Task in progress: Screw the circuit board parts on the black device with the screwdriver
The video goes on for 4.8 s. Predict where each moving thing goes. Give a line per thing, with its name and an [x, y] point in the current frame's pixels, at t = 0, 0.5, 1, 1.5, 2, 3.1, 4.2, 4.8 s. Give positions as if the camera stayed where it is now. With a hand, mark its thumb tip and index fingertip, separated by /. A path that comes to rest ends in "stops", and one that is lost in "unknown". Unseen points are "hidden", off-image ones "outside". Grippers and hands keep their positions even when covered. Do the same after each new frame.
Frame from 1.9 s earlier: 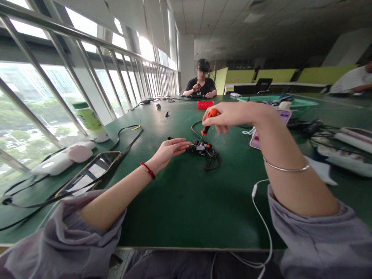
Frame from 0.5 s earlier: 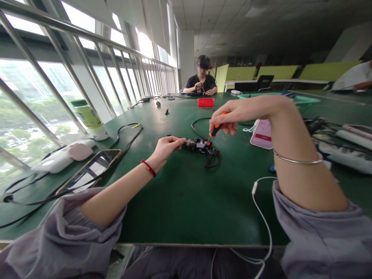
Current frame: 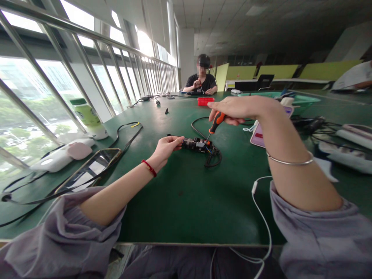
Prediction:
left hand: [187, 137]/[184, 141] [187, 136]/[186, 140] [188, 136]/[189, 140] [193, 139]/[187, 142] [193, 136]/[193, 139] [193, 137]/[193, 141] [193, 139]/[189, 144] [188, 133]/[188, 144]
right hand: [205, 110]/[210, 122] [207, 119]/[211, 122] [207, 118]/[212, 122] [206, 117]/[216, 125] [211, 115]/[214, 121] [210, 112]/[219, 122] [208, 117]/[215, 124] [212, 126]/[213, 120]

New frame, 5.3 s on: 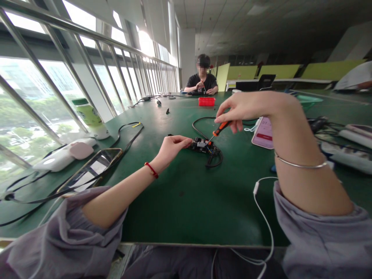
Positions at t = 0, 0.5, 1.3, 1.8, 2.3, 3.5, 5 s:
orange and black screwdriver: [218, 131] [218, 126] [217, 125] [216, 125] [239, 118] [205, 136] [222, 126]
black corded device with exposed circuit parts: [193, 144] [194, 145] [194, 145] [195, 145] [195, 144] [156, 135] [197, 141]
left hand: [195, 139]/[192, 142] [194, 138]/[191, 141] [196, 140]/[192, 143] [197, 140]/[188, 144] [194, 133]/[187, 144] [163, 140]/[155, 137] [173, 129]/[175, 123]
right hand: [213, 124]/[218, 125] [215, 117]/[219, 121] [213, 117]/[217, 121] [215, 125]/[212, 124] [236, 110]/[241, 117] [203, 138]/[208, 138] [222, 128]/[221, 125]

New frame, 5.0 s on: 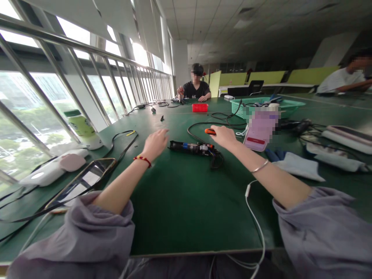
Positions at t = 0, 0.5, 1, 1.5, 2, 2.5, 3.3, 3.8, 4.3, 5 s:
orange and black screwdriver: [213, 133] [215, 144] [215, 145] [211, 149] [203, 158] [204, 156] [209, 155] [212, 154] [209, 157] [205, 161]
small dark screw: [137, 146] [137, 146] [147, 148] [161, 149] [181, 150] hidden hidden hidden hidden hidden
left hand: [167, 138]/[168, 132] [134, 148]/[137, 149] [147, 148]/[148, 150] [147, 151]/[148, 153] [192, 147]/[193, 147] [196, 150]/[195, 150] [195, 152]/[198, 152] stops
right hand: [213, 135]/[212, 132] [214, 146]/[211, 142] [213, 147]/[210, 145] [210, 152]/[206, 146] [198, 152]/[196, 148] [199, 153]/[197, 151] [204, 156]/[200, 154] [207, 155]/[201, 152] [204, 155]/[199, 152] [203, 156]/[198, 153]

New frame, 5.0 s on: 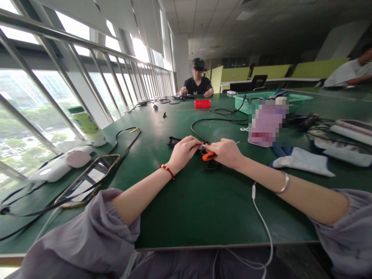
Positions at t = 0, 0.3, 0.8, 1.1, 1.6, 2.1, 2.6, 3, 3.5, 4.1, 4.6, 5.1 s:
orange and black screwdriver: [210, 156] [221, 148] [228, 148] [226, 146] [224, 147] [223, 148] [222, 140] [221, 141] [222, 138] [223, 146] [224, 143] [220, 137]
right hand: [208, 150]/[204, 148] [211, 145]/[209, 141] [220, 144]/[220, 147] [221, 145]/[226, 145] [218, 145]/[224, 147] [217, 146]/[223, 148] [219, 142]/[224, 139] [216, 144]/[221, 133] [217, 142]/[222, 132] [216, 142]/[223, 131] [217, 139]/[222, 136] [216, 143]/[225, 129]

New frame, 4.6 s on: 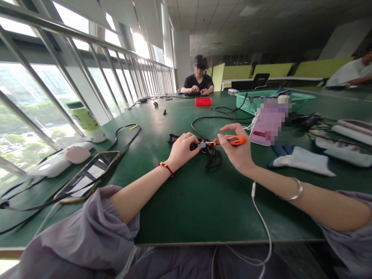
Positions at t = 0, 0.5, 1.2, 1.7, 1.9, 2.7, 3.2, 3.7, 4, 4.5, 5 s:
orange and black screwdriver: [226, 141] [221, 135] [224, 144] [224, 141] [223, 145] [225, 141] [223, 136] [220, 135] [225, 139] [223, 136] [225, 140]
right hand: [218, 137]/[223, 133] [217, 141]/[227, 126] [215, 140]/[220, 140] [217, 140]/[222, 134] [215, 141]/[227, 130] [217, 138]/[224, 133] [218, 139]/[228, 127] [216, 141]/[231, 121] [219, 137]/[226, 128] [217, 139]/[230, 123] [218, 137]/[223, 134]

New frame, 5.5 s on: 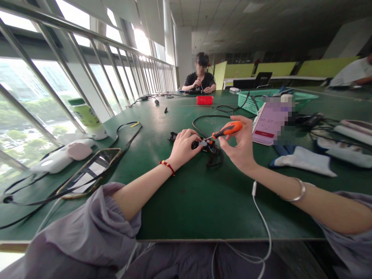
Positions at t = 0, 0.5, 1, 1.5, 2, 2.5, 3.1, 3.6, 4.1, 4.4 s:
orange and black screwdriver: [222, 133] [227, 139] [227, 142] [227, 142] [226, 143] [225, 143] [221, 124] [224, 126] [229, 129] [229, 132]
right hand: [219, 138]/[231, 122] [219, 136]/[229, 124] [218, 137]/[224, 131] [217, 138]/[221, 138] [218, 139]/[223, 135] [218, 139]/[224, 135] [216, 124]/[225, 114] [222, 119]/[226, 113] [230, 118]/[229, 124] [229, 122]/[230, 127]

